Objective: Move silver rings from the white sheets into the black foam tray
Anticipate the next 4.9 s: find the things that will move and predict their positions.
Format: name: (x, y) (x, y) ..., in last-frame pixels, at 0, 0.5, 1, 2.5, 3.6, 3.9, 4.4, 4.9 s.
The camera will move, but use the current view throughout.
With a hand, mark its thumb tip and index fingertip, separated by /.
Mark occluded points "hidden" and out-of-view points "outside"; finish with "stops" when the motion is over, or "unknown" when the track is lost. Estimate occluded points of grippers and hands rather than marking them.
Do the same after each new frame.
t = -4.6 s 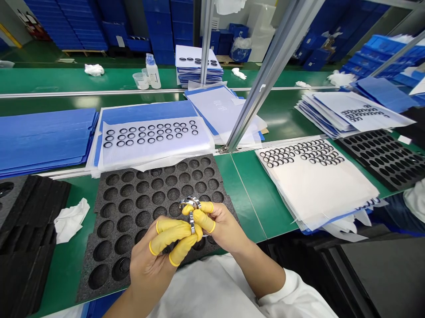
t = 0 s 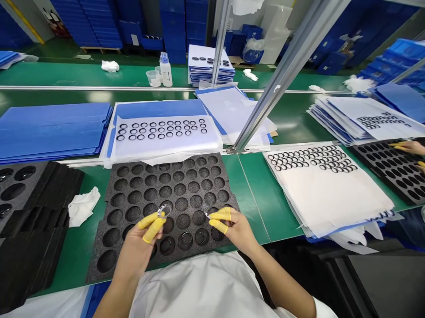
silver ring: (164, 210) (110, 256) hidden (108, 265) stops
silver ring: (209, 215) (234, 228) hidden (231, 227) hidden hidden hidden hidden
small bunch of silver rings: hidden hidden (212, 239) hidden (191, 212) (191, 210) (195, 216) (195, 219)
left hand: (162, 222)/(160, 216) (96, 268)/(102, 263) (127, 255)/(132, 242) (198, 237)/(194, 236) (183, 220)/(192, 221) (181, 215)/(191, 211) (185, 217)/(193, 205) (184, 218)/(195, 205)
right hand: (209, 221)/(208, 218) (245, 228)/(242, 238) (205, 227)/(199, 208) (186, 199)/(175, 198) (196, 215)/(197, 211) (192, 217)/(196, 211) (189, 232)/(186, 230) (193, 232)/(186, 239)

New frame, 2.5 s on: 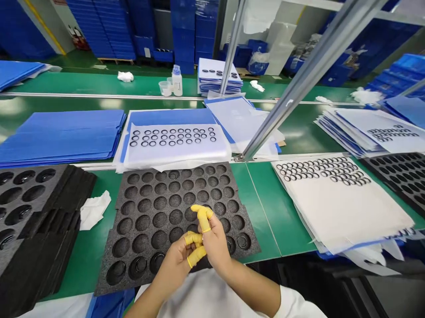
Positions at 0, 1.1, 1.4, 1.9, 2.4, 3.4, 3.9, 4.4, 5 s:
small bunch of silver rings: hidden (204, 224) (203, 221) (208, 228) (209, 232) (214, 235) (216, 236) (218, 241) (222, 242)
left hand: (210, 250)/(205, 248) (196, 232)/(205, 233) (193, 226)/(203, 223) (197, 228)/(205, 216) (197, 230)/(209, 217) (208, 246)/(205, 216) (214, 250)/(209, 218) (215, 254)/(213, 222) (219, 255)/(225, 229)
right hand: (199, 210)/(186, 207) (212, 228)/(209, 223) (207, 230)/(208, 223) (204, 245)/(200, 243) (209, 246)/(200, 252) (214, 249)/(201, 252) (223, 254)/(202, 253) (217, 263)/(210, 262) (227, 249)/(204, 254)

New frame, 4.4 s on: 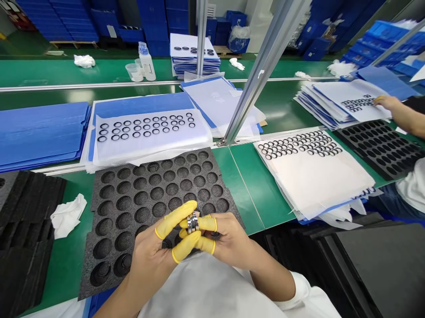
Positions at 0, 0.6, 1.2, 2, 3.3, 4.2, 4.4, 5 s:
left hand: (192, 236)/(185, 205) (195, 236)/(196, 210) (190, 239)/(189, 208) (193, 237)/(189, 208) (190, 237)/(190, 219) (187, 237)/(190, 220) (185, 236)/(189, 222) (185, 241)/(186, 216)
right hand: (188, 245)/(186, 244) (196, 229)/(179, 237) (196, 237)/(180, 236) (193, 246)/(190, 244) (198, 232)/(196, 252) (194, 234)/(196, 248) (194, 224)/(199, 246) (194, 235)/(184, 250)

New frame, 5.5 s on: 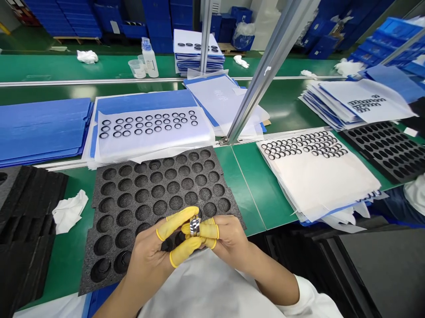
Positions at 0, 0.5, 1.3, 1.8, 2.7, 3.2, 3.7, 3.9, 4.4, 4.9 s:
small bunch of silver rings: (195, 226) (202, 224) (200, 221) (201, 220) (203, 223) (202, 222) (205, 218) (203, 221) (210, 217) (210, 213)
left hand: (196, 240)/(191, 210) (197, 241)/(195, 212) (192, 232)/(195, 210) (196, 233)/(194, 210) (195, 236)/(198, 213) (196, 234)/(198, 212) (186, 225)/(193, 211) (191, 226)/(191, 218) (201, 219)/(201, 216) (197, 217)/(204, 208)
right hand: (195, 238)/(190, 246) (207, 236)/(187, 238) (207, 229)/(195, 241) (204, 233)/(190, 239) (202, 237)/(194, 250) (207, 231)/(197, 242) (210, 229)/(198, 235) (209, 230)/(196, 232) (218, 215)/(207, 222) (218, 211)/(214, 231)

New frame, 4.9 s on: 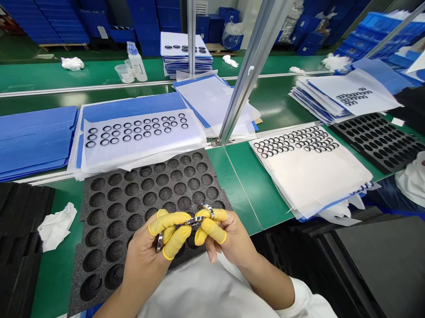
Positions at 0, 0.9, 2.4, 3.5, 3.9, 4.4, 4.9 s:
left hand: (184, 225)/(190, 215) (189, 216)/(197, 207) (183, 222)/(186, 199) (183, 225)/(177, 211) (187, 234)/(185, 222) (183, 235)/(184, 227) (179, 225)/(179, 219)
right hand: (201, 219)/(201, 239) (189, 240)/(186, 238) (200, 223)/(197, 238) (190, 220)/(189, 226) (190, 229)/(191, 242) (188, 229)/(191, 240) (192, 229)/(183, 230)

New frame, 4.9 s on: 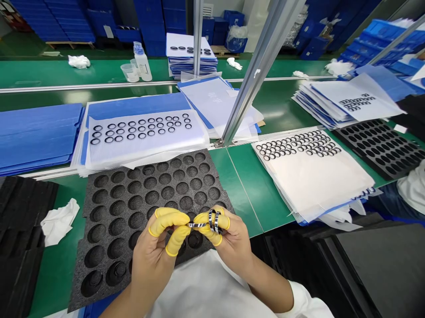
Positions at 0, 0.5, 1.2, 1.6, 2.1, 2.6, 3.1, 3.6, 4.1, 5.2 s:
left hand: (184, 224)/(184, 218) (194, 228)/(192, 221) (186, 226)/(182, 213) (189, 224)/(183, 211) (191, 218)/(193, 212) (198, 227)/(199, 218) (190, 232)/(190, 223) (194, 234)/(192, 223) (195, 236)/(191, 222) (193, 237)/(191, 223)
right hand: (197, 228)/(188, 230) (204, 220)/(190, 222) (197, 230)/(191, 232) (200, 227)/(194, 224) (192, 232)/(194, 226) (197, 226)/(194, 221) (203, 224)/(193, 217) (200, 220)/(190, 219) (197, 214)/(180, 213) (197, 213)/(182, 212)

